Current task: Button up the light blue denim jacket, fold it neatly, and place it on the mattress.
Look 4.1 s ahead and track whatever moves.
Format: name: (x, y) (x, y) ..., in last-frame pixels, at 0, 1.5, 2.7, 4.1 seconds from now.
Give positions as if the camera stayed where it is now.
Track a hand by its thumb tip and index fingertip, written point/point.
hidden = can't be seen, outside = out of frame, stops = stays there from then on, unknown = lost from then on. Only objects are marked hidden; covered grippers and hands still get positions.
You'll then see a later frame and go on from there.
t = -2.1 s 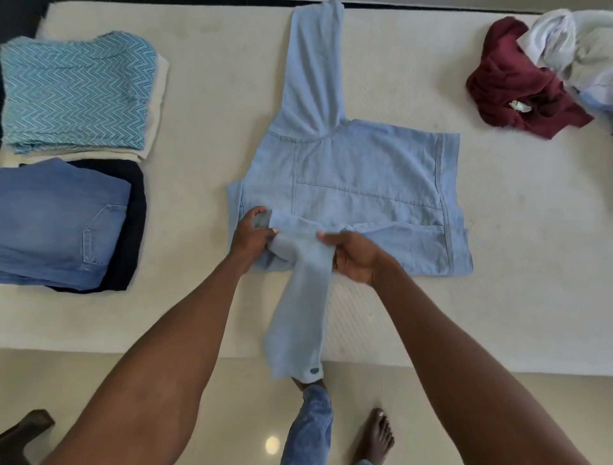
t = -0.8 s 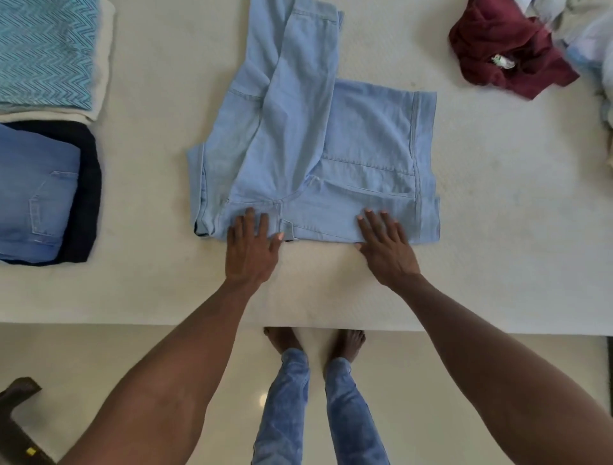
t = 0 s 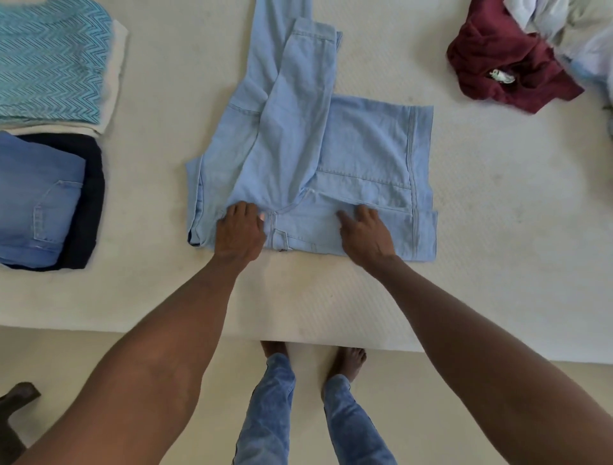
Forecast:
light blue denim jacket: (314, 173) (298, 155) (298, 169) (307, 168)
left hand: (258, 221)/(252, 220) (229, 177)/(234, 181) (243, 200)/(244, 213) (293, 219)/(286, 198)
right hand: (347, 226)/(342, 210) (272, 214)/(262, 184) (295, 190)/(291, 161) (399, 217)/(410, 216)

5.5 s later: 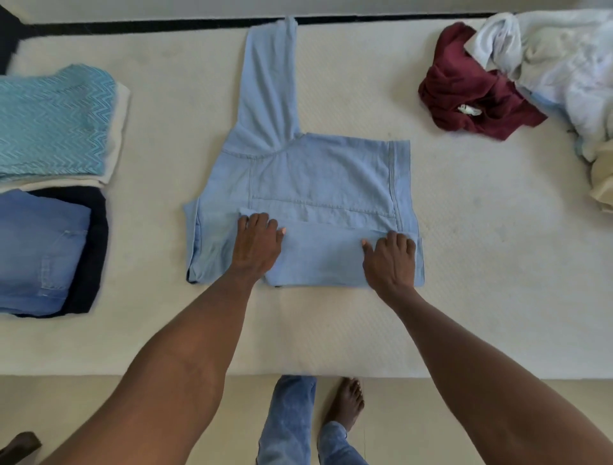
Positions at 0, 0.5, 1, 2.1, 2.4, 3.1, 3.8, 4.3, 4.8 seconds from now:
light blue denim jacket: (306, 206) (317, 204) (312, 201) (304, 229) (309, 229) (280, 228) (265, 232) (276, 247) (291, 233)
left hand: (280, 229)/(272, 228) (283, 128)/(297, 117) (285, 118)/(284, 121) (261, 258)/(269, 248) (266, 246)/(273, 237) (206, 201)/(210, 202) (178, 252)/(198, 264) (181, 289)/(179, 310) (223, 200)/(215, 212)
right hand: (371, 243)/(385, 239) (397, 140)/(390, 130) (403, 141)/(397, 139) (383, 243)/(377, 229) (373, 242)/(372, 237) (259, 139)/(276, 144) (184, 350)/(179, 333) (251, 296)/(247, 296) (272, 212)/(286, 198)

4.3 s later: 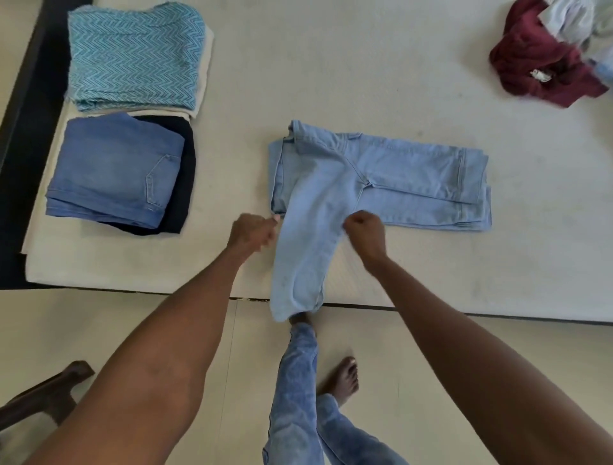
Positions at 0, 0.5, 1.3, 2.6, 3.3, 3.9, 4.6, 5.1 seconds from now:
light blue denim jacket: (374, 182) (372, 180) (370, 172) (373, 185) (378, 182) (366, 175) (364, 168) (382, 166)
left hand: (278, 218)/(275, 237) (315, 144)/(310, 153) (310, 153)/(309, 139) (288, 249)/(283, 253) (309, 196)/(308, 187) (321, 166)/(307, 174) (344, 162)/(342, 148) (348, 169)/(340, 154)
right hand: (345, 226)/(341, 227) (353, 161)/(362, 151) (342, 156)/(344, 140) (335, 277)/(345, 282) (376, 187)/(362, 164) (390, 109)/(390, 110) (375, 67)/(377, 66) (380, 80)/(379, 75)

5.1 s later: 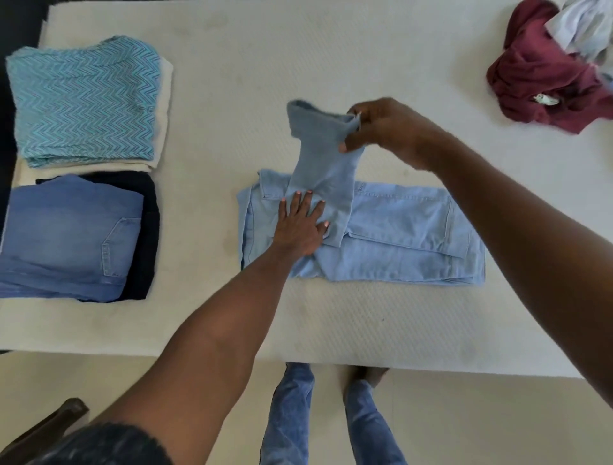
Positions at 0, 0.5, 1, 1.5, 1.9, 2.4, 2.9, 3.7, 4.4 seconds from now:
light blue denim jacket: (359, 230) (357, 236) (354, 230) (364, 232) (359, 232) (359, 230) (355, 229) (355, 225) (339, 237)
left hand: (324, 223)/(317, 201) (325, 234)/(314, 206) (277, 207)/(278, 200) (329, 217)/(324, 208) (313, 213)/(308, 214) (353, 237)/(338, 211) (362, 240)/(352, 205) (491, 269)/(433, 236) (387, 270)/(391, 242)
right hand: (345, 151)/(345, 140) (326, 144)/(301, 140) (401, 249)/(398, 258) (417, 210)/(429, 231) (446, 245)/(444, 240) (377, 238)/(394, 216) (416, 238)/(424, 214) (442, 208)/(448, 189) (382, 150)/(387, 169)

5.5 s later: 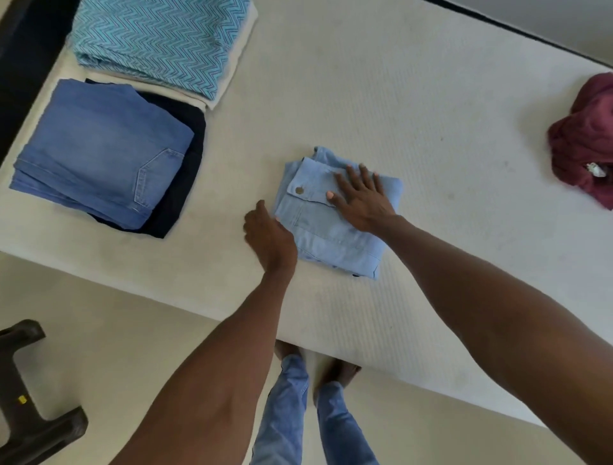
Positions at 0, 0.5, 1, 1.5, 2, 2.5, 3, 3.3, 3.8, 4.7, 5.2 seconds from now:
light blue denim jacket: (335, 213) (330, 215) (348, 237) (346, 239) (345, 236) (343, 239) (344, 238) (346, 242) (350, 245) outside (310, 12)
left hand: (275, 221)/(261, 207) (332, 232)/(310, 234) (323, 218)/(314, 229) (304, 235)/(301, 249) (299, 227)/(293, 240) (306, 265)/(291, 255) (338, 241)/(319, 213) (317, 222)/(288, 219) (329, 229)/(314, 219) outside (255, 29)/(254, 11)
right hand: (330, 196)/(342, 169) (369, 197)/(392, 191) (388, 239)/(400, 242) (397, 235)/(392, 232) (397, 214)/(395, 207) (407, 258)/(410, 245) (358, 238)/(384, 213) (368, 219)/(391, 209) (378, 225)/(372, 210) outside (330, 58)/(328, 45)

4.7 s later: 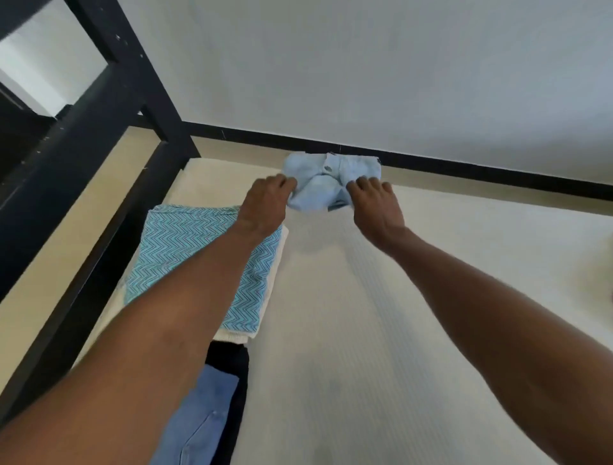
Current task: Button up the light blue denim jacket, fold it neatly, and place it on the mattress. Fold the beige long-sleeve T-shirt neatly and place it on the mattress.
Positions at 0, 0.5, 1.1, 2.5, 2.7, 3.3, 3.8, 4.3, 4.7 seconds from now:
light blue denim jacket: (330, 180) (331, 224) stops
left hand: (278, 198)/(288, 193) (287, 255)/(284, 238) (350, 448)/(350, 407) outside outside outside outside unknown
right hand: (362, 202)/(353, 189) (359, 271)/(354, 256) outside/(477, 426) unknown

